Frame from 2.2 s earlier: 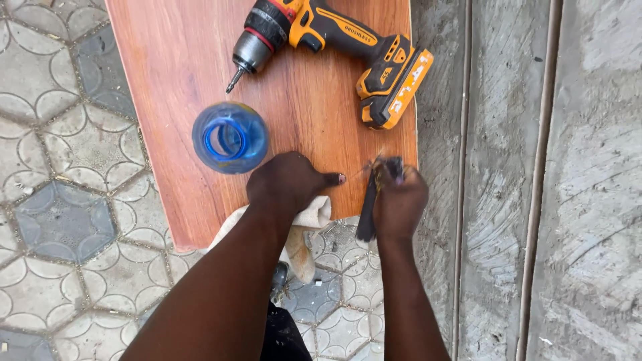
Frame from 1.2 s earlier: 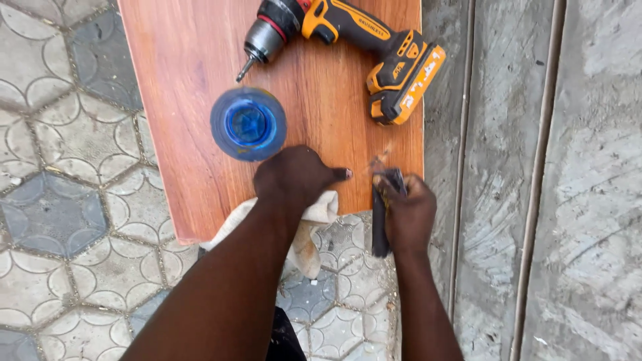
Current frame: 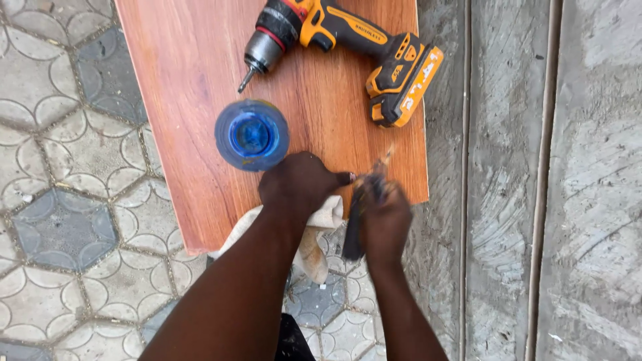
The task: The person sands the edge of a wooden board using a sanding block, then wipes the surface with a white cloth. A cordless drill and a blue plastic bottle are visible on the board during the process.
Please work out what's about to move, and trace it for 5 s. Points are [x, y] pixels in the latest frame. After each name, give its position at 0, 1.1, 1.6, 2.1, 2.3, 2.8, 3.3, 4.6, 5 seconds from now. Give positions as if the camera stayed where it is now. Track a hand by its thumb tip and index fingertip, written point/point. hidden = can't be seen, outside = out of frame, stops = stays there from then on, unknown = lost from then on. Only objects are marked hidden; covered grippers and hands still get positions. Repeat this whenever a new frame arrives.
dark folded sandpaper block: [358, 218] [343, 331] outside outside outside hidden hidden hidden hidden
stained white cloth: [317, 226] [300, 236] outside outside outside outside [397, 302] [427, 199] [418, 167]
left hand: [358, 170]/[312, 185] [338, 199]/[310, 203] outside outside outside [184, 354]/outside [333, 289]/[336, 294] [308, 220]/[284, 245] [310, 222]/[284, 248]
right hand: [358, 183]/[367, 200] [346, 303]/[340, 290] outside outside outside outside [459, 318]/[435, 306] [417, 133]/[439, 130] [364, 183]/[384, 158]

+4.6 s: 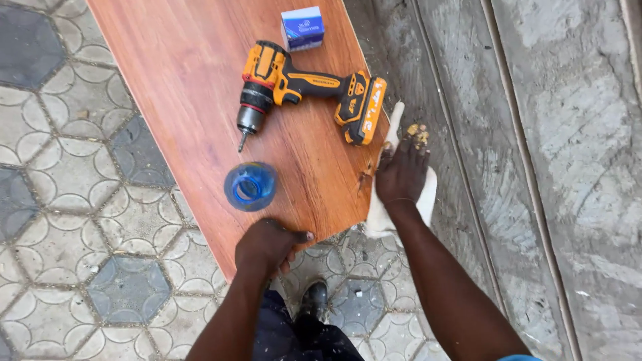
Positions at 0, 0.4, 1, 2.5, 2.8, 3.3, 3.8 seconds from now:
stained white cloth: [411, 196] [391, 173] [369, 187] [326, 265] [353, 278] outside outside
blue plastic bottle: [251, 187] [251, 187] [251, 187] [251, 187] [251, 187] [269, 188] outside
left hand: [308, 238]/[293, 261] [310, 239]/[294, 263] [311, 238]/[294, 261] [314, 242]/[287, 265] [290, 246]/[283, 258] [283, 222]/[269, 161] outside
right hand: [386, 144]/[407, 136] [351, 197]/[363, 172] [360, 209]/[362, 198] [344, 260]/[339, 256] [397, 287]/[388, 266] outside outside

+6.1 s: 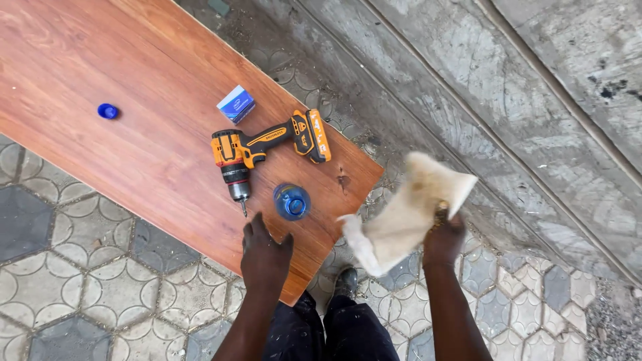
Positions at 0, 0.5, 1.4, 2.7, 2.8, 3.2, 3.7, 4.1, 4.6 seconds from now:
stained white cloth: [409, 211] [354, 163] [369, 177] [366, 169] [366, 177] [372, 167] [368, 168] [369, 186] [375, 189]
left hand: [291, 234]/[261, 214] [306, 237]/[299, 255] [306, 241]/[297, 256] stops
right hand: [436, 207]/[436, 203] [334, 192]/[343, 171] [345, 189]/[347, 179] [341, 172]/[339, 164] [341, 183]/[338, 174] [338, 156]/[336, 147] [341, 171]/[339, 162] [350, 197]/[348, 185] [349, 197]/[346, 186]

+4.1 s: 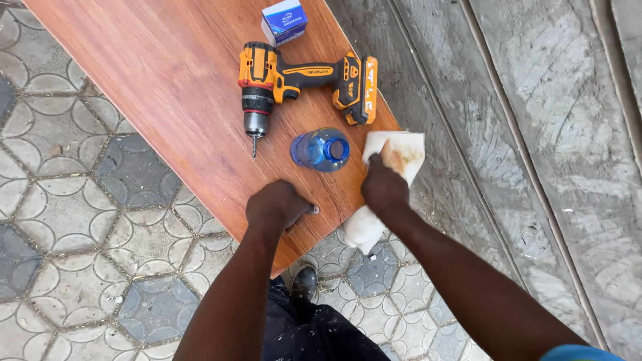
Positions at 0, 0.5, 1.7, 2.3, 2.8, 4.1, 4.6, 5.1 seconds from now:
stained white cloth: [396, 170] [402, 176] [401, 163] [411, 145] [393, 172] [374, 177] [378, 189] [376, 197]
left hand: [310, 208]/[300, 223] [310, 207]/[299, 222] [309, 209]/[300, 223] [306, 208]/[299, 223] [304, 206]/[296, 213] [307, 214]/[298, 214] [302, 207]/[295, 215] [300, 206]/[293, 209]
right hand: [372, 176]/[372, 163] [370, 176]/[368, 164] [375, 160]/[374, 151] [382, 123]/[387, 112] [392, 146]/[381, 138] [375, 145]/[386, 149] [384, 138]/[398, 145] [382, 144]/[393, 152]

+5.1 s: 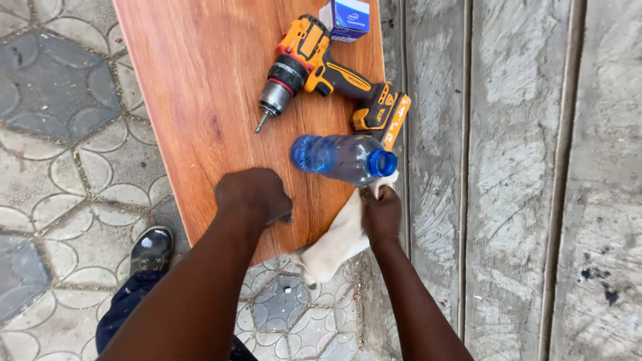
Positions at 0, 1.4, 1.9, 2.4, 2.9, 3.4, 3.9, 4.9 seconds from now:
stained white cloth: [343, 233] [347, 241] [339, 233] [349, 223] [339, 228] outside outside hidden
blue plastic bottle: [342, 158] [342, 158] [342, 158] [342, 158] [342, 158] [342, 158] [300, 317] hidden
left hand: [286, 213]/[271, 213] [285, 212]/[270, 208] [286, 215]/[272, 220] [294, 215]/[276, 227] [306, 214]/[277, 224] [362, 211]/[335, 107] outside/[318, 299] unknown
right hand: [369, 184]/[377, 196] [361, 190]/[374, 201] [362, 184]/[373, 197] [369, 176]/[376, 189] [363, 180]/[368, 193] [315, 314]/[316, 315] outside unknown

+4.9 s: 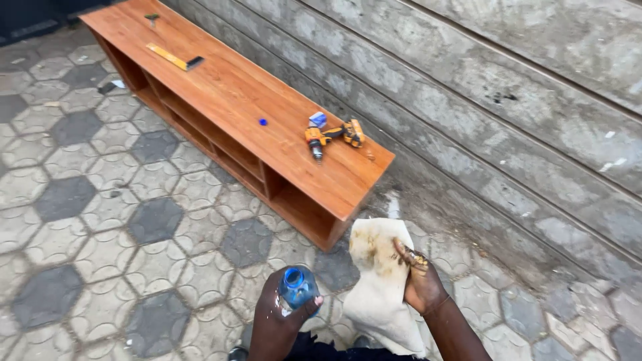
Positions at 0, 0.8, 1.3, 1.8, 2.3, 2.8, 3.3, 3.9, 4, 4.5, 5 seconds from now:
stained white cloth: [381, 281] [157, 254] [132, 195] [1, 157] outside outside [3, 18] outside outside outside outside
blue plastic bottle: [297, 290] [70, 295] [29, 209] outside outside outside outside outside outside outside outside
left hand: [319, 298]/[297, 270] [75, 295]/[61, 272] [34, 201]/[16, 189] outside outside outside outside outside outside outside outside
right hand: [395, 243]/[380, 236] [170, 227]/[170, 225] [137, 186]/[143, 182] outside/[8, 134] outside outside [6, 14]/[20, 19] outside outside outside outside

